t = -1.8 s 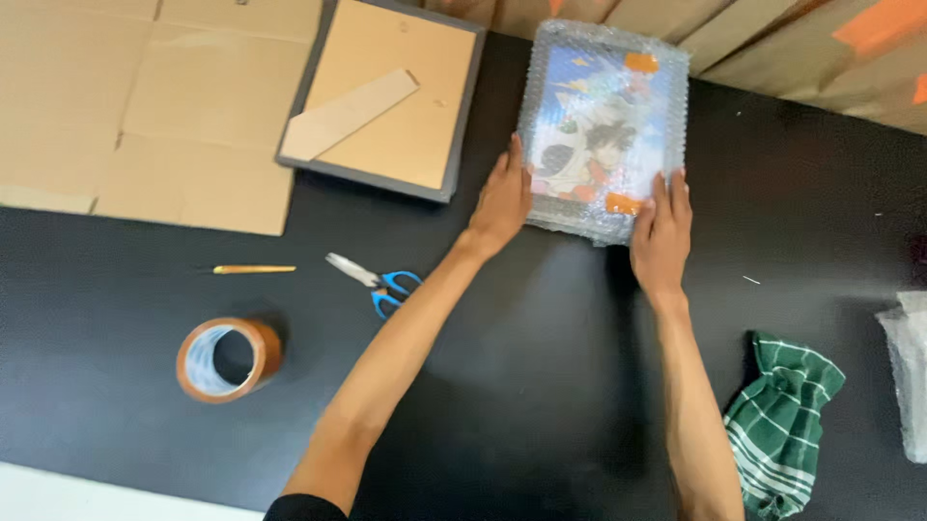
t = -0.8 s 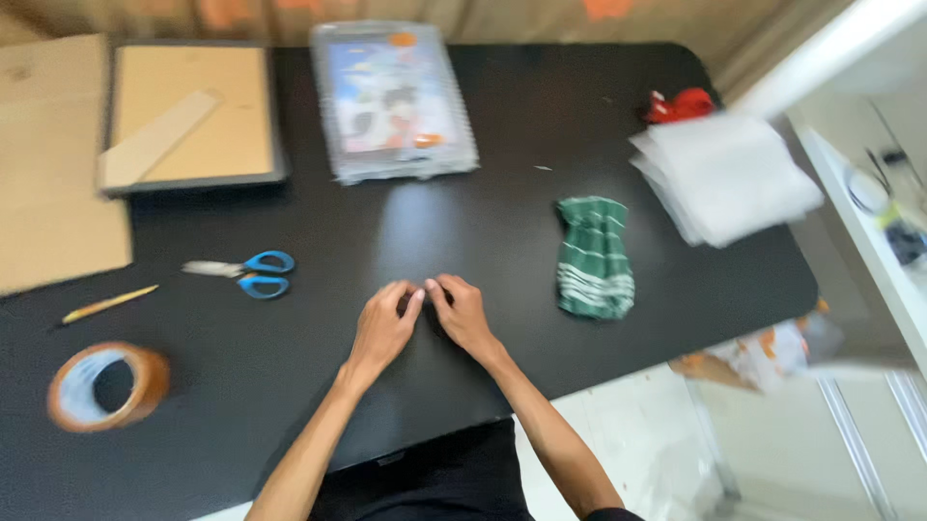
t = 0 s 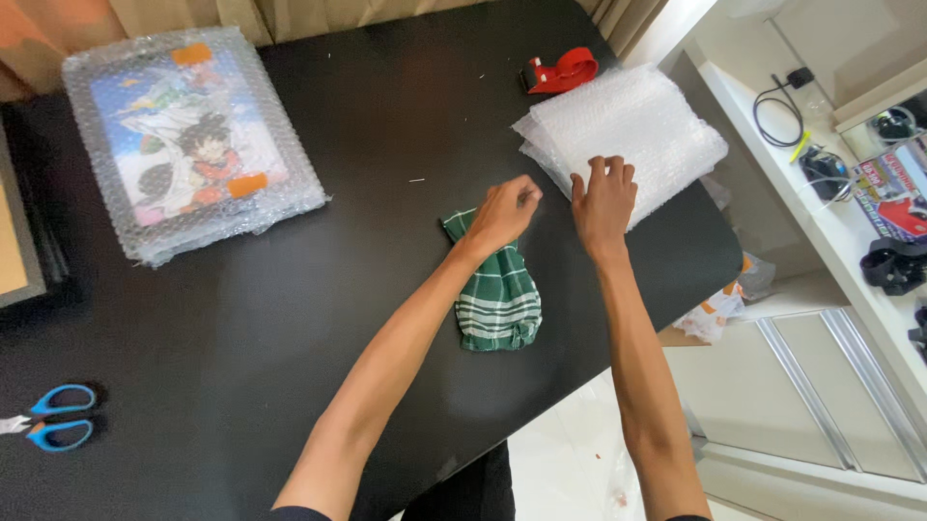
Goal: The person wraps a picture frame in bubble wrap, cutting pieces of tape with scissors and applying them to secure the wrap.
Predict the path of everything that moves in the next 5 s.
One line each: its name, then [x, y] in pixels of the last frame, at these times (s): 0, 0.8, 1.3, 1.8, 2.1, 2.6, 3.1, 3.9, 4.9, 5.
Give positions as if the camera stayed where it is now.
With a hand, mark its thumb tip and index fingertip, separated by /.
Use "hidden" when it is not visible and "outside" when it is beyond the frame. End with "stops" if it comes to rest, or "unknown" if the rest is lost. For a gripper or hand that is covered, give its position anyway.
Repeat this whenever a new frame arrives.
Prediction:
bubble wrap sheet: [627, 137] [583, 155] [430, 174] [249, 292] [178, 368] [146, 369] [209, 354] [217, 381] [322, 325] [267, 369]
left hand: [535, 193]/[539, 200] [512, 135]/[505, 147] [363, 228]/[357, 211] [173, 417]/[150, 392] [194, 510]/[156, 488] outside/[70, 499] outside [31, 497]/outside outside outside
right hand: [575, 179]/[591, 167] [546, 194]/[551, 177] [422, 259]/[424, 240] [225, 338]/[214, 302] [98, 417]/[84, 390] [79, 460]/[103, 385] [294, 336]/[295, 302] [205, 401]/[244, 347] [521, 247]/[523, 239] [525, 234]/[536, 218]

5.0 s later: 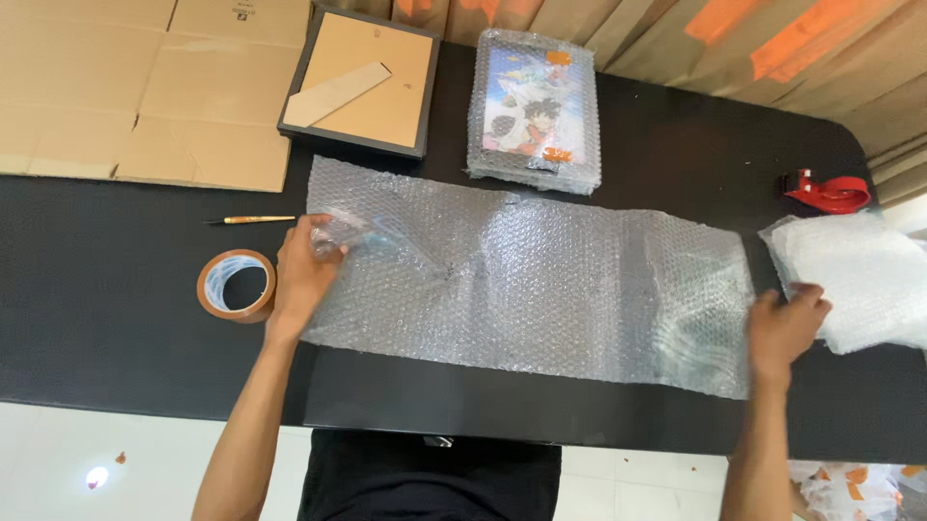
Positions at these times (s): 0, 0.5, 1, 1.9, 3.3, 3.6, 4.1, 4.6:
bubble wrap sheet: [529, 282] [574, 296] [576, 296] [574, 293] [522, 284] stops
blue-handled scissors: [369, 232] [369, 232] [368, 234] [332, 207] [209, 216] stops
brown packing tape roll: [237, 285] [237, 285] [237, 285] [237, 285] [236, 296] [245, 287] [263, 269] [228, 293]
left hand: [343, 246]/[332, 222] [410, 230]/[415, 192] [394, 268]/[383, 236] [326, 233]/[338, 231] [231, 275]/[230, 255] [231, 272]/[235, 257] [240, 250]/[244, 239] [208, 276]/[205, 262]
right hand: [774, 297]/[794, 289] [446, 262]/[463, 239] [453, 255]/[454, 242] [418, 247]/[423, 258] [362, 294]/[362, 287] [365, 306]/[362, 288] [412, 299]/[411, 266] [414, 305]/[415, 275]

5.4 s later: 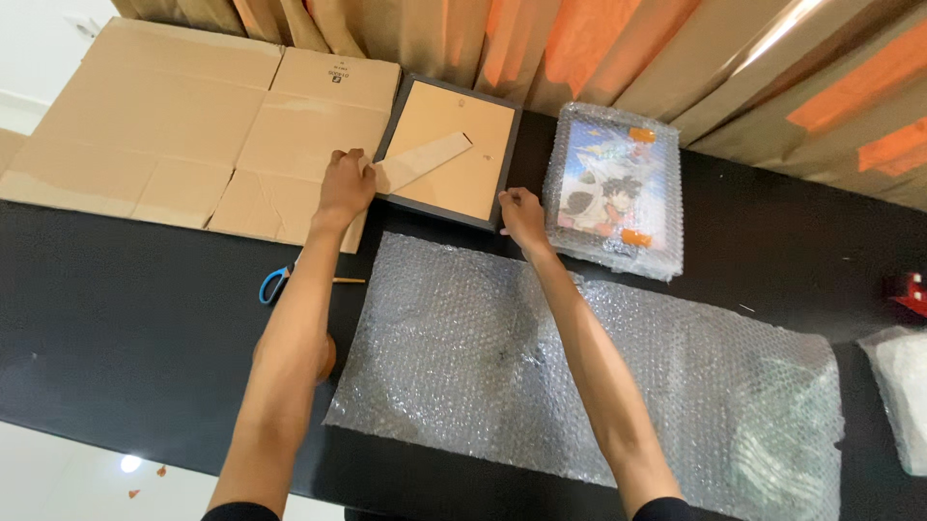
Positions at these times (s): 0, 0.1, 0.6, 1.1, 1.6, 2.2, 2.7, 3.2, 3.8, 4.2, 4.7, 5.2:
dark-edged picture frame: [446, 151] [447, 149] [451, 153] [455, 156] [474, 170] [558, 356] [564, 374] [566, 367] [572, 360] [575, 366] [565, 361] [556, 363]
left hand: [366, 169]/[360, 156] [369, 169]/[362, 159] [377, 170]/[371, 173] [379, 172]/[374, 177] [378, 190]/[382, 205] [475, 361]/[475, 357] [486, 384]/[491, 392] [489, 376]/[492, 387] [492, 371]/[494, 374] [498, 377]/[499, 386] [489, 376]/[489, 387] [481, 380]/[481, 384]
right hand: [500, 193]/[508, 193] [498, 185]/[506, 189] [502, 180]/[509, 187] [514, 182]/[514, 194] [537, 213]/[534, 223] [633, 405]/[622, 413] [636, 418]/[631, 428] [637, 409]/[633, 420] [641, 408]/[639, 418] [644, 409]/[643, 419] [636, 406]/[633, 416] [624, 406]/[624, 419]

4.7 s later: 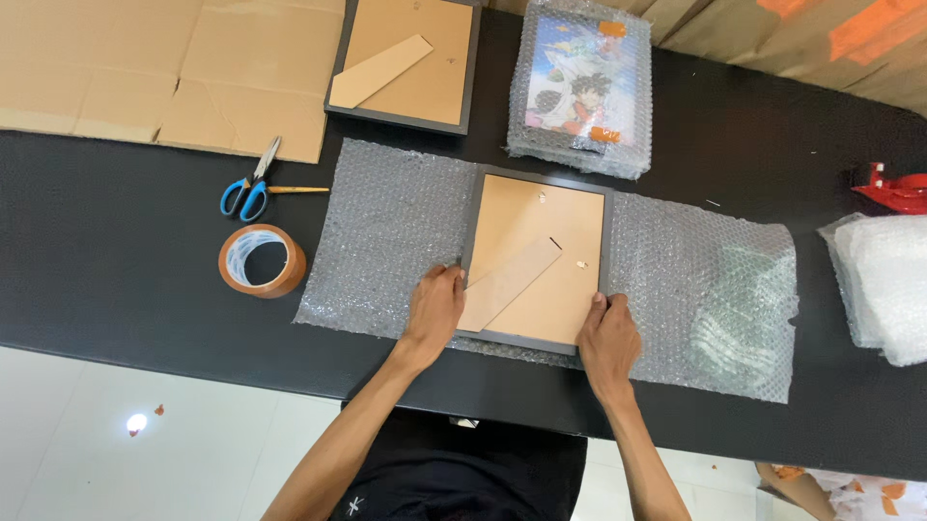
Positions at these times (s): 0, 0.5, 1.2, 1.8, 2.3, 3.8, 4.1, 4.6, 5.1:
bubble wrap sheet: [558, 271] [558, 271] [558, 273] [591, 282] [623, 289] [621, 284] [619, 281] [576, 281] [554, 293]
dark-edged picture frame: [535, 259] [526, 263] [526, 265] [526, 265] [526, 265] [529, 266] [527, 264] [480, 241] [484, 230]
left hand: [461, 277]/[462, 290] [454, 284]/[454, 289] [351, 239]/[330, 216] [406, 208]/[392, 194] [579, 254]/[579, 245] [468, 257]/[451, 244] [479, 248]/[463, 260] [459, 210]/[438, 222] [507, 214]/[482, 219]
right hand: [603, 296]/[601, 309] [592, 297]/[593, 312] [588, 310]/[584, 283] [567, 294]/[564, 284] [546, 294]/[558, 274] [587, 296]/[591, 288] [586, 294]/[592, 287] [526, 279]/[517, 287] [518, 264]/[505, 272]

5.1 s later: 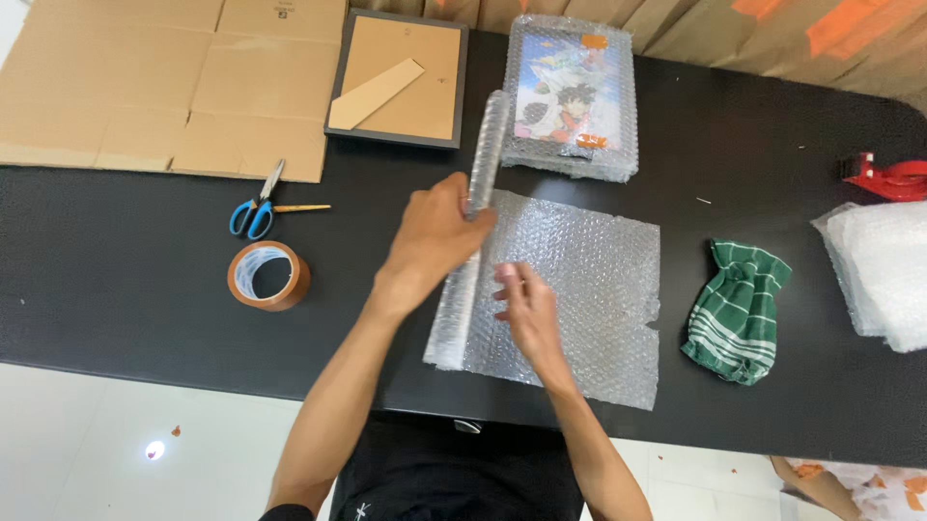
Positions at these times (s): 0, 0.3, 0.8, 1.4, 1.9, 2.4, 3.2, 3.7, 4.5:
bubble wrap sheet: [543, 289] [568, 291] [561, 286] [547, 288] stops
dark-edged picture frame: [471, 232] [527, 250] [543, 276] [529, 282] stops
left hand: [490, 214]/[467, 221] [569, 238]/[548, 224] [597, 276]/[583, 275] [463, 276]/[455, 259] [469, 276]/[459, 276] [472, 278]/[462, 279] [471, 293]/[461, 285] [467, 296]/[458, 291] [489, 209]/[492, 189]
right hand: [506, 263]/[495, 272] [550, 286]/[549, 284] [592, 330]/[598, 320] [582, 342]/[595, 324] [599, 335]/[600, 329] [591, 331]/[601, 323] [587, 331]/[602, 325] [583, 336]/[598, 330] [605, 263]/[603, 252]

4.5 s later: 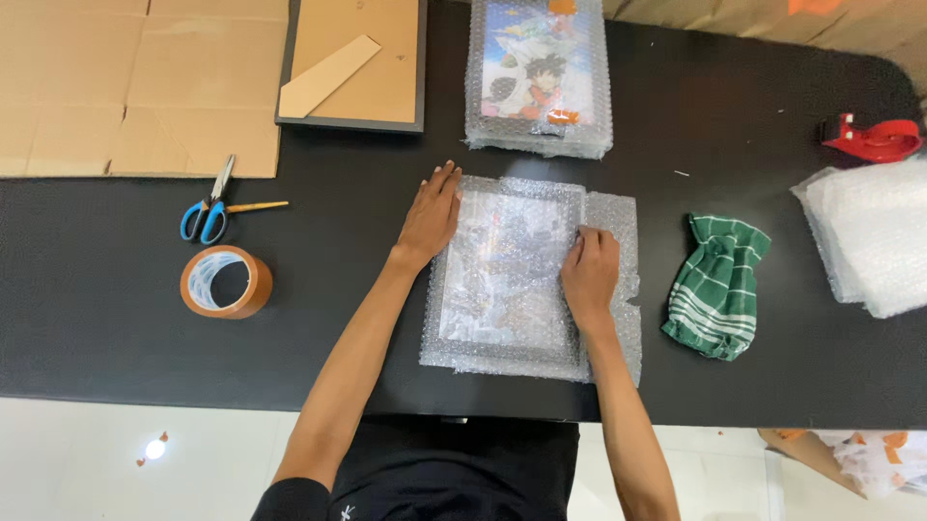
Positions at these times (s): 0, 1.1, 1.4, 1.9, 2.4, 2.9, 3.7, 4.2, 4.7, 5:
bubble wrap sheet: [527, 278] [529, 279] [530, 282] [525, 279] [523, 279] [524, 279] [524, 274] [495, 275] stops
left hand: [459, 195]/[461, 172] [589, 242]/[596, 235] [582, 243]/[588, 234] [576, 268]/[582, 260] [573, 285]/[583, 281] [572, 307]/[578, 302] [579, 289]/[579, 268] [562, 227]/[549, 189] [538, 234]/[570, 215] [538, 222]/[556, 202]
right hand: [582, 244]/[579, 233] [617, 230]/[629, 236] [635, 234]/[642, 237] [623, 234]/[633, 234] [626, 234]/[632, 234] [631, 234]/[636, 236] [613, 294]/[615, 297] [526, 314]/[526, 304] [522, 328]/[538, 296] [480, 353]/[505, 310]

